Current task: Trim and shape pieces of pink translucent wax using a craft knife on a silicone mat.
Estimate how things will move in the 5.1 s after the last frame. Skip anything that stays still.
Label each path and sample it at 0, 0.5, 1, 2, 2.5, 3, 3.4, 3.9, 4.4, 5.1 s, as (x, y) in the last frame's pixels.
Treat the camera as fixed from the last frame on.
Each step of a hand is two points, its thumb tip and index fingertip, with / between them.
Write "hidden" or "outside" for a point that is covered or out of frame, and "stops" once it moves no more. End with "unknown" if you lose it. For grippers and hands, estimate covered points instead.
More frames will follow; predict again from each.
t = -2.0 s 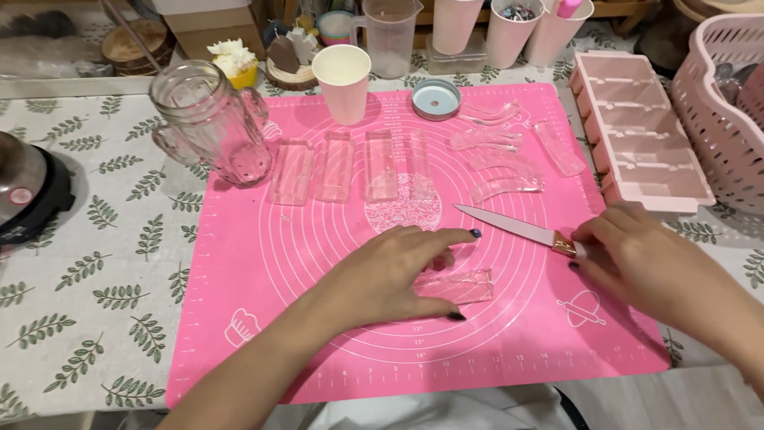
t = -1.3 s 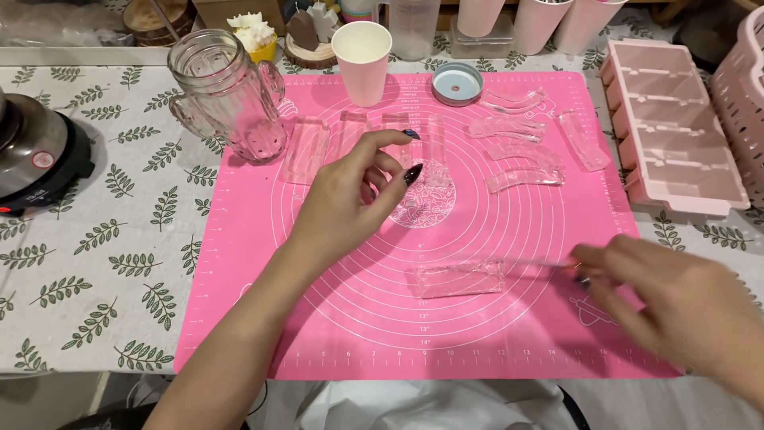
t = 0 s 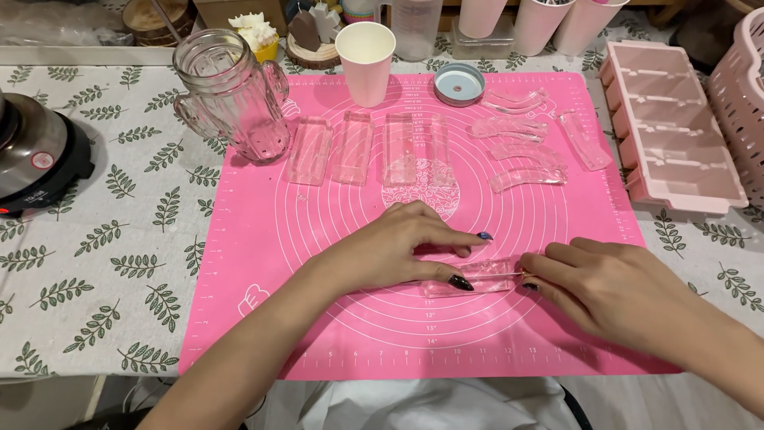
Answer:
pink knife with gold collar: (511, 276) (510, 273) (523, 271) (523, 268) (521, 265) (524, 263) (519, 277) (539, 272) (580, 276) (603, 259)
left hand: (456, 286)/(483, 244) (454, 284)/(482, 257) (451, 276)/(481, 252) (453, 281)/(482, 250) (454, 284)/(484, 256) (454, 278)/(487, 252) (453, 261)/(490, 240) (457, 312)/(491, 255) (452, 310)/(488, 258) (463, 268)/(488, 242)
right hand: (540, 295)/(528, 267) (529, 291)/(523, 263) (546, 289)/(536, 266) (547, 287)/(543, 262) (543, 285)/(543, 265) (550, 286)/(549, 264) (549, 296)/(540, 269) (562, 295)/(546, 263) (605, 295)/(590, 269) (618, 284)/(625, 258)

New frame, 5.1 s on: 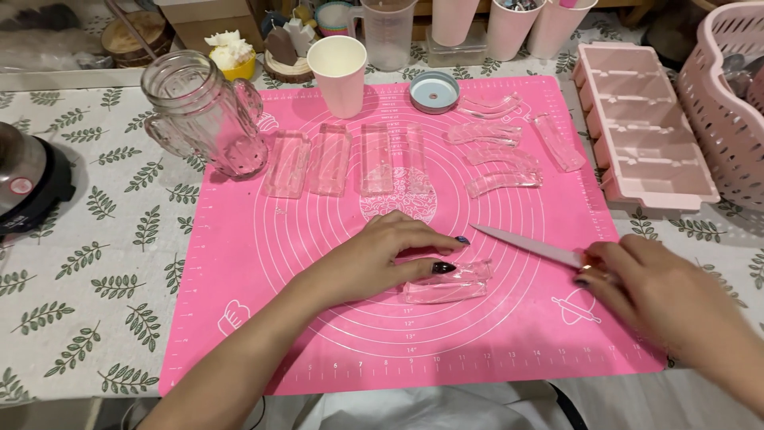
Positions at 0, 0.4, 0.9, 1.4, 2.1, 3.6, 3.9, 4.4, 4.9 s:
pink translucent wax piece: (446, 285) (449, 286) (447, 293) (447, 293) (447, 293) (444, 308) (473, 259) (568, 134) (556, 139)
pink translucent wax slice: hidden (455, 263) (440, 236) (558, 74) (548, 98) stops
left hand: (434, 273)/(458, 247) (432, 254)/(430, 236) (423, 230)/(429, 234) (424, 232)/(435, 221) (424, 243)/(435, 227) (409, 222)/(413, 193) (408, 222)/(412, 192) (406, 226)/(413, 199) (410, 231)/(415, 204)
right hand: (592, 283)/(598, 257) (496, 284)/(482, 247) (485, 226)/(469, 212) (589, 57)/(578, 40) (575, 125)/(572, 109) (470, 318)/(456, 298) (496, 269)/(484, 235) (583, 139)/(580, 115) (572, 158)/(569, 139)

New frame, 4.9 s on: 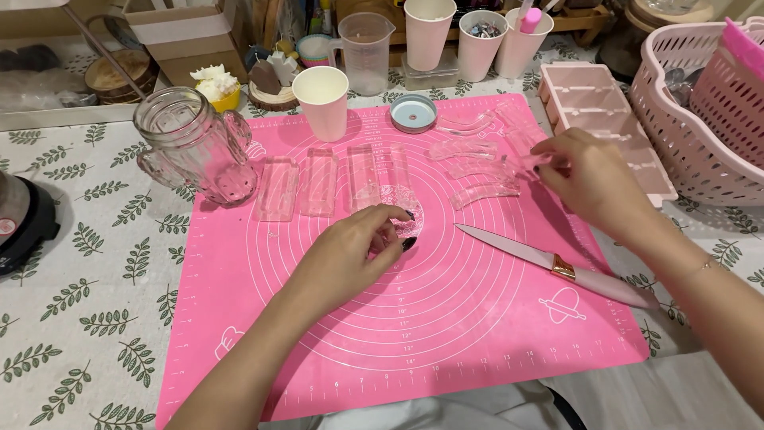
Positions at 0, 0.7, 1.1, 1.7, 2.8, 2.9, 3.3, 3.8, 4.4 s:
pink translucent wax piece: (525, 155) (517, 144) (525, 175) (518, 184) stops
narrow pink translucent wax strip: (399, 173) (399, 173) (399, 173) (397, 173) (400, 220) (416, 226) (433, 238) (443, 250) (413, 153)
left hand: (400, 247)/(404, 221) (397, 249)/(401, 223) (400, 252)/(403, 223) (336, 193)/(324, 154) (407, 239)/(389, 176) (412, 246)/(400, 178) (420, 255)/(420, 191) (425, 272)/(427, 203) (327, 177)/(294, 137)
right hand: (542, 171)/(537, 154) (535, 143)/(530, 127) (538, 200)/(528, 176) (406, 165)/(394, 145) (439, 212)/(437, 194) (460, 223)/(456, 206) (477, 245)/(460, 226) (477, 262)/(466, 239) (430, 155)/(426, 135)

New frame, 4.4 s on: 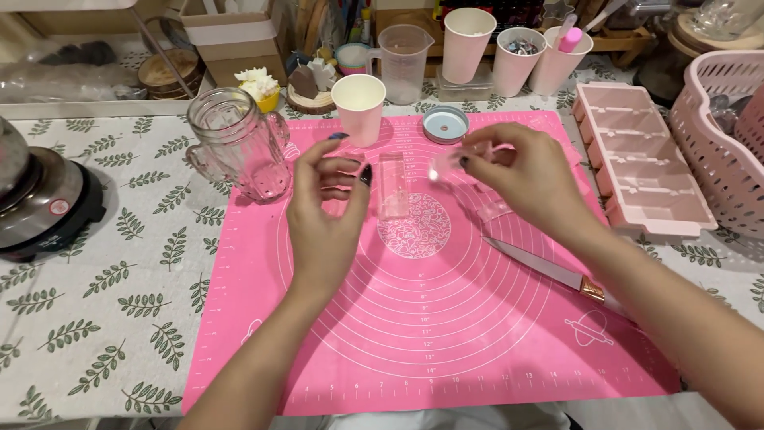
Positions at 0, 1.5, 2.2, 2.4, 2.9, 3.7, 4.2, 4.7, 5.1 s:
pink knife with gold collar: (583, 284) (583, 284) (583, 284) (583, 284) (582, 284) (513, 274) (487, 273) (482, 283) (478, 285)
narrow pink translucent wax strip: (456, 165) (442, 199) stops
pink translucent wax block: (393, 185) (391, 192) (427, 242) (438, 285) (445, 292) (438, 299) stops
left hand: (369, 182)/(340, 143) (350, 187)/(327, 146) (432, 262)/(416, 163) (435, 315)/(444, 217) (448, 341)/(457, 230) (426, 345)/(395, 241) (397, 301)/(399, 259) (400, 306)/(413, 269) (400, 306)/(419, 275)
right hand: (468, 167)/(464, 148) (387, 179)/(392, 146) (463, 217)/(466, 185) (483, 275)/(478, 247) (576, 306)/(590, 268) (534, 278)/(528, 247) (510, 279)/(493, 261) (508, 295)/(488, 272) (504, 298)/(484, 276)

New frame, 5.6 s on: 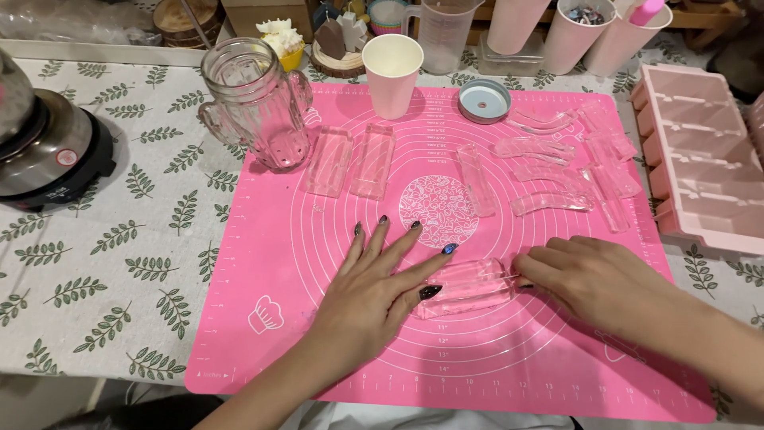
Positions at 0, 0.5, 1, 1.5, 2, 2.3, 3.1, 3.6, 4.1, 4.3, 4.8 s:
pink knife with gold collar: (509, 278) (504, 273) (508, 277) (511, 274) (513, 278) (512, 278) (552, 271) (606, 272) (637, 289) (613, 278) (621, 286)
pink translucent wax block: (463, 288) (464, 284) (465, 287) (466, 288) (468, 294) (472, 293) (472, 290) (472, 292) (501, 309) (476, 301) (462, 298)
left hand: (418, 292)/(449, 255) (419, 288)/(447, 251) (419, 289)/(448, 250) (422, 290)/(445, 249) (448, 314)/(452, 250) (488, 340)/(480, 238) (469, 316)/(461, 241) (477, 327)/(492, 283) (503, 354)/(544, 325) (461, 312)/(490, 270) (460, 296)/(460, 235)
right hand: (545, 290)/(516, 262) (528, 289)/(513, 265) (531, 290)/(519, 267) (532, 290)/(523, 266) (531, 296)/(524, 270) (529, 297)/(524, 269) (564, 294)/(560, 262) (637, 293)/(622, 261) (644, 303)/(661, 286) (557, 323)/(556, 270) (504, 367)/(486, 292)

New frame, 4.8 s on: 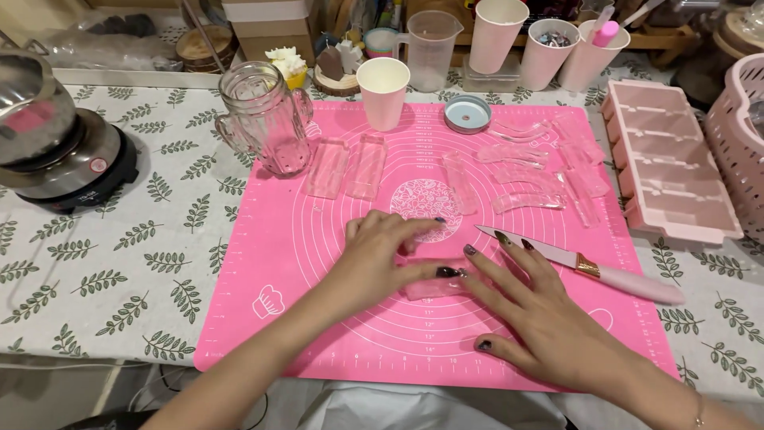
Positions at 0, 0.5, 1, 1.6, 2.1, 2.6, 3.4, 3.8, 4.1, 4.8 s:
pink translucent wax block: (439, 279) (444, 283) (449, 305) (454, 312) (451, 307) (455, 312) (447, 276) (437, 294) (435, 286) (440, 294)
pink translucent wax slice: hidden (449, 263) (440, 263) (437, 254) (438, 248) (438, 184) (425, 157) (417, 173) stops
left hand: (436, 275)/(436, 223) (442, 266)/(449, 224) (434, 243)/(431, 219) (439, 277)/(440, 223) (433, 263)/(440, 206) (402, 187)/(413, 178) (425, 163)/(415, 120) (446, 321)/(442, 225) (425, 313)/(431, 241) (418, 316)/(411, 246)
right hand: (478, 340)/(460, 272) (485, 350)/(461, 296) (488, 359)/(462, 338) (483, 264)/(459, 238) (473, 337)/(469, 284) (482, 321)/(471, 286) (479, 267)/(469, 235) (469, 291)/(466, 262) (468, 295)/(463, 266) (594, 290)/(599, 267)

